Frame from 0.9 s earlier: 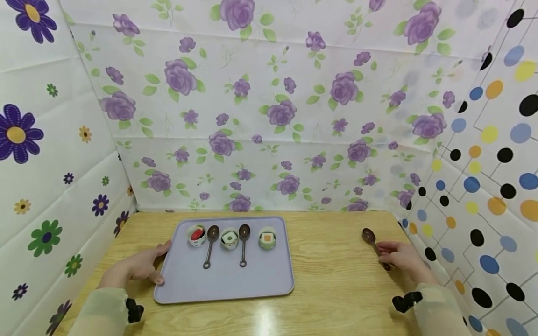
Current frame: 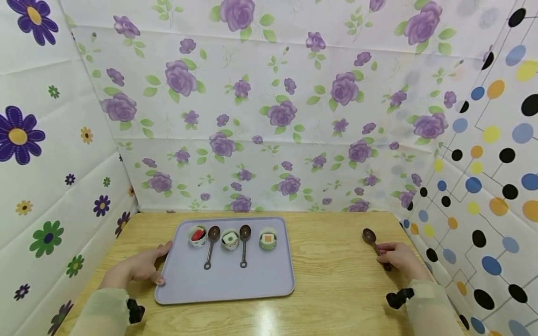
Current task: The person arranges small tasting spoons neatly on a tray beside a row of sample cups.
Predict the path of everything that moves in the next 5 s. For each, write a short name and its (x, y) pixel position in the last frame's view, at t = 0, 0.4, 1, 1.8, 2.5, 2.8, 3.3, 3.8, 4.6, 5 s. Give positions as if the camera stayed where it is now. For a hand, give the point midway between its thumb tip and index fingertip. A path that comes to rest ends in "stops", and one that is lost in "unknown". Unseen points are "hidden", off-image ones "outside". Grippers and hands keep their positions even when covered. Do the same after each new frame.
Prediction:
brown plastic spoon: (376, 247) (376, 247) (375, 247) (376, 247) (379, 245) (371, 242) (356, 239) (328, 237) (289, 239) (285, 237)
right hand: (371, 250) (371, 250) (371, 250) (372, 251) (373, 247) (365, 245) (350, 241) (322, 240) (284, 242) (280, 240)

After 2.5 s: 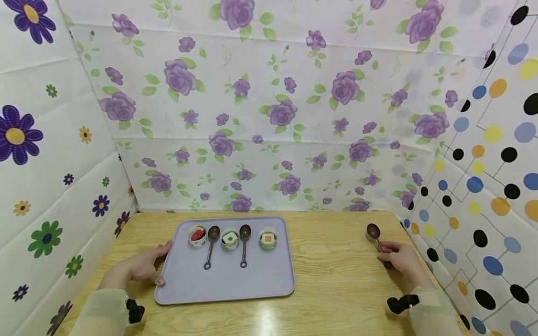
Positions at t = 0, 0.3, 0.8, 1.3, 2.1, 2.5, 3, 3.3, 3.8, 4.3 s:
brown plastic spoon: (379, 245) (372, 242) (356, 239) (328, 237) (289, 239) (285, 236) (282, 238) (281, 238) (279, 242) (280, 243)
right hand: (373, 246) (365, 245) (350, 241) (323, 239) (285, 241) (280, 240) (279, 241) (278, 241) (276, 244) (277, 252)

